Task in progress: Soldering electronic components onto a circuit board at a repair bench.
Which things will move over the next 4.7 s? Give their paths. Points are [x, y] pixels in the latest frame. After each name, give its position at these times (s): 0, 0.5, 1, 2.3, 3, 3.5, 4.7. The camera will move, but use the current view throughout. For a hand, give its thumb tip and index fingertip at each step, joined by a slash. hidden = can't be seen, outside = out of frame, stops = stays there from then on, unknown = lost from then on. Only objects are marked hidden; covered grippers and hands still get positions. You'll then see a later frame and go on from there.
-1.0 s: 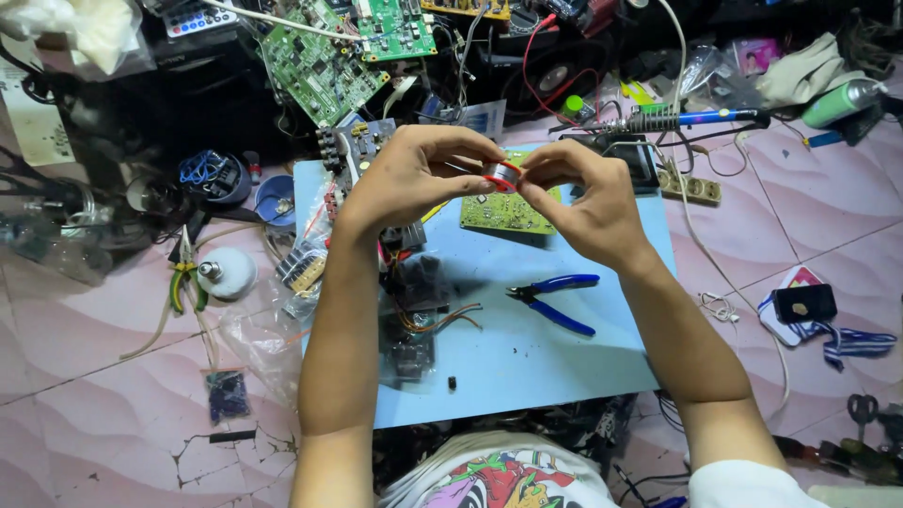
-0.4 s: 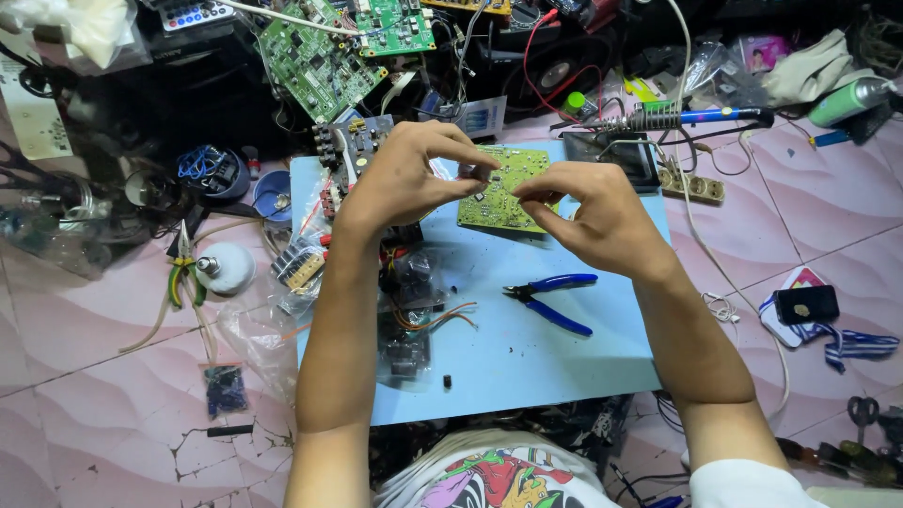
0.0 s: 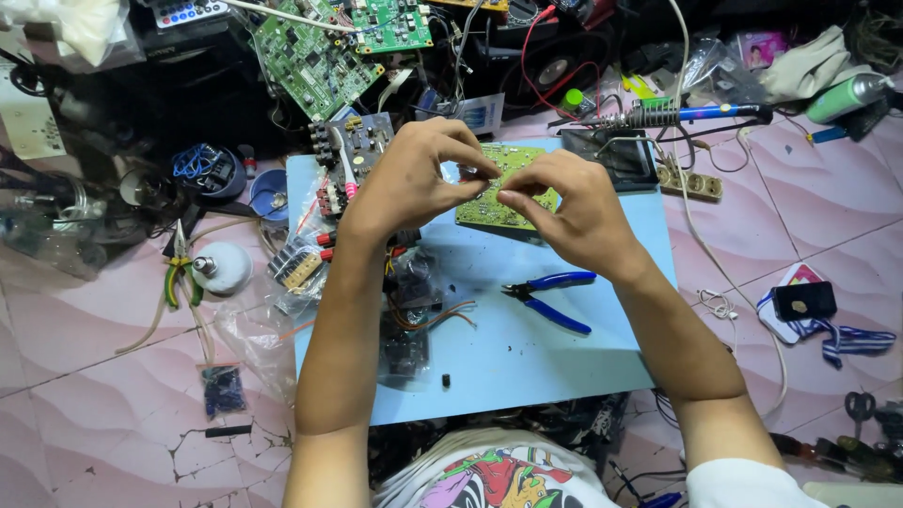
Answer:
red spool of solder wire: [471, 171] [453, 178] [444, 145] [417, 178] [418, 182] [427, 175] [427, 180]
blue-handled soldering iron: [691, 114] [691, 114] [691, 114] [816, 130] [556, 172] [559, 184] [546, 191]
left hand: [489, 181]/[500, 175] [476, 200]/[486, 176] [467, 153]/[472, 139] [421, 180]/[433, 171] [428, 215]/[425, 185] [434, 201]/[436, 172] [442, 209]/[440, 172]
right hand: [497, 198]/[502, 195] [522, 193]/[526, 194] [663, 167]/[674, 169] [867, 173]/[859, 158] [553, 184]/[586, 163] [547, 188]/[578, 176] [537, 193]/[562, 180]

